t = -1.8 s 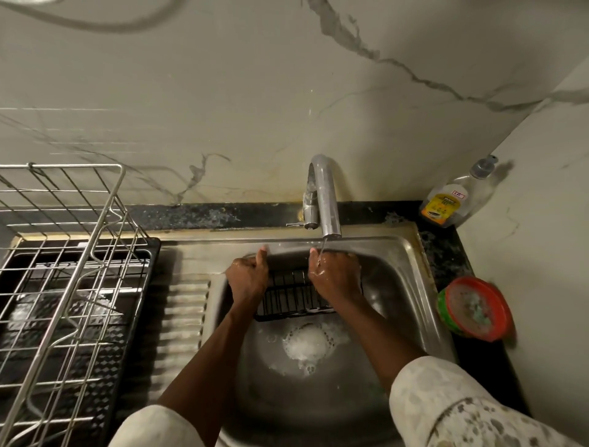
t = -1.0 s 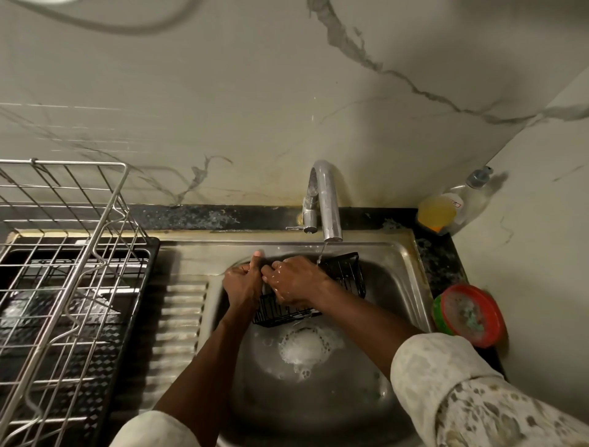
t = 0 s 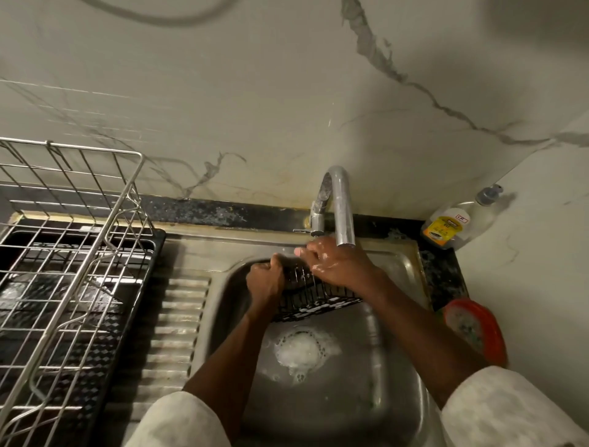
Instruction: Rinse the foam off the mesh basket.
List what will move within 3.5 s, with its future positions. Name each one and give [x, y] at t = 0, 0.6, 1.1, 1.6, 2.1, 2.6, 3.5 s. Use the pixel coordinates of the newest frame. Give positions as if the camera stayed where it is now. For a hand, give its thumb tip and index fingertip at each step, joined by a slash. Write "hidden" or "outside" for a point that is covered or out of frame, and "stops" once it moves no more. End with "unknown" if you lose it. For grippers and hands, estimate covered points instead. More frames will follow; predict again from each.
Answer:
black wire mesh basket: [313, 290] [321, 298] [315, 290] [308, 297] [303, 307] [303, 310] [299, 300]
left hand: [275, 256]/[283, 272] [293, 248]/[304, 262] [289, 239]/[292, 251] [274, 247]/[280, 268] [266, 258]/[276, 283] [254, 264]/[258, 276] [272, 242]/[260, 259]
right hand: [299, 252]/[309, 257] [320, 249]/[325, 261] [326, 249]/[331, 255] [316, 238]/[324, 247] [293, 262]/[314, 252] [291, 250]/[302, 258] [322, 262]/[325, 276]

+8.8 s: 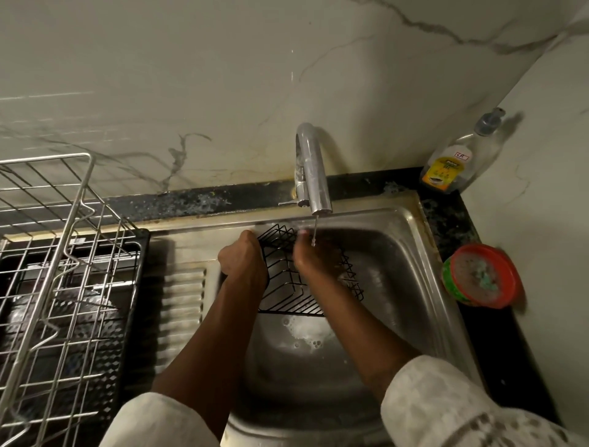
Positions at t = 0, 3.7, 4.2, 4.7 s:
black wire mesh basket: [302, 274] [296, 276] [290, 285] [288, 288]
left hand: [252, 236]/[250, 245] [240, 245]/[236, 262] [230, 266]/[224, 285] [224, 268]/[220, 288]
right hand: [304, 230]/[326, 243] [280, 246]/[286, 252] [279, 251]/[291, 250] [288, 255]/[299, 254]

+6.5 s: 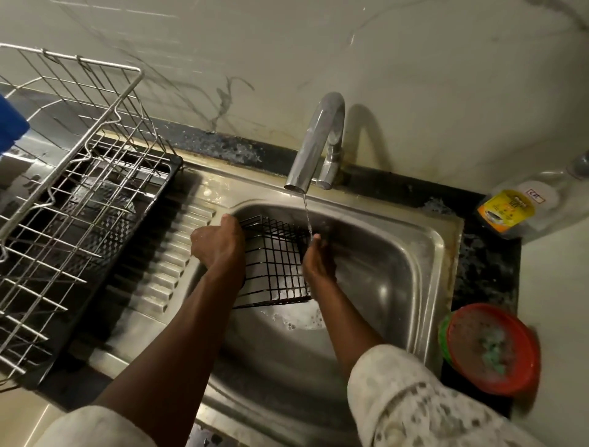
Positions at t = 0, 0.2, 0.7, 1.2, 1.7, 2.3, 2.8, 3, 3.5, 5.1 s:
black wire mesh basket: [274, 263] [281, 258] [276, 262] [277, 262] [275, 266] [277, 264] [281, 263] [276, 263] [271, 271] [295, 238]
left hand: [227, 214]/[223, 232] [231, 208]/[232, 227] [230, 213]/[229, 231] [221, 212]/[215, 233] [217, 220]/[211, 239] [218, 215]/[211, 236] [222, 215]/[219, 234] [219, 217]/[215, 237] [213, 230]/[207, 251] unknown
right hand: [319, 234]/[320, 243] [324, 235]/[317, 251] [316, 226]/[315, 241] [289, 236]/[307, 237] [338, 244]/[328, 257] [278, 228]/[298, 236] [293, 233]/[303, 239] [306, 223]/[307, 234] [277, 231]/[301, 231] [309, 203]/[305, 214]

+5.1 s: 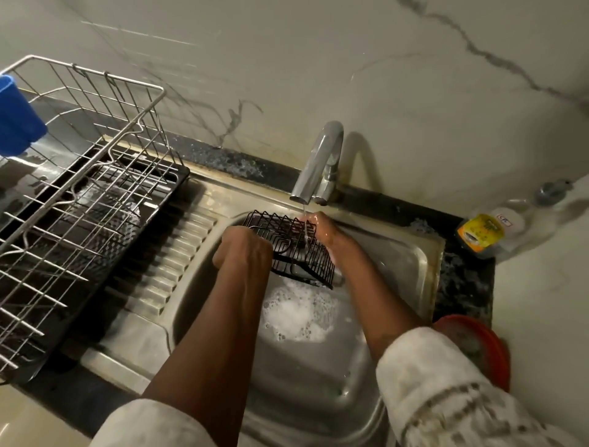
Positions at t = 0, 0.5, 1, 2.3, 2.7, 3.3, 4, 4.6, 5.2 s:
black wire mesh basket: [290, 249] [283, 258] [274, 268] [263, 283] [268, 291] [271, 296] [293, 300] [288, 296] [301, 267]

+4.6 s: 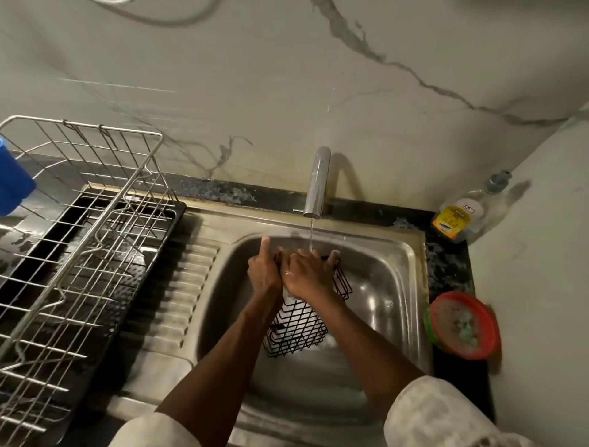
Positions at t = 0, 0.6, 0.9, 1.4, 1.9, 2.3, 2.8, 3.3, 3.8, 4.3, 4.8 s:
black wire mesh basket: [304, 304] [312, 274] [311, 280] [319, 284] [304, 284] [303, 287] [290, 284] [298, 276] [309, 277] [310, 276] [295, 272]
left hand: [264, 238]/[284, 256] [270, 224]/[283, 246] [276, 235]/[282, 255] [323, 249]/[319, 258] [296, 225]/[300, 260] [279, 241]/[277, 252] [244, 240]/[244, 255] [278, 237]/[279, 252] [298, 207]/[299, 237] [298, 206]/[299, 221] [273, 206]/[278, 220]
right hand: [279, 253]/[288, 267] [275, 239]/[285, 251] [303, 229]/[319, 256] [329, 213]/[327, 233] [305, 220]/[303, 250] [313, 231]/[319, 260] [314, 234]/[324, 258] [313, 218]/[319, 250] [312, 214]/[320, 235] [314, 213]/[322, 237] [305, 242]/[305, 222]

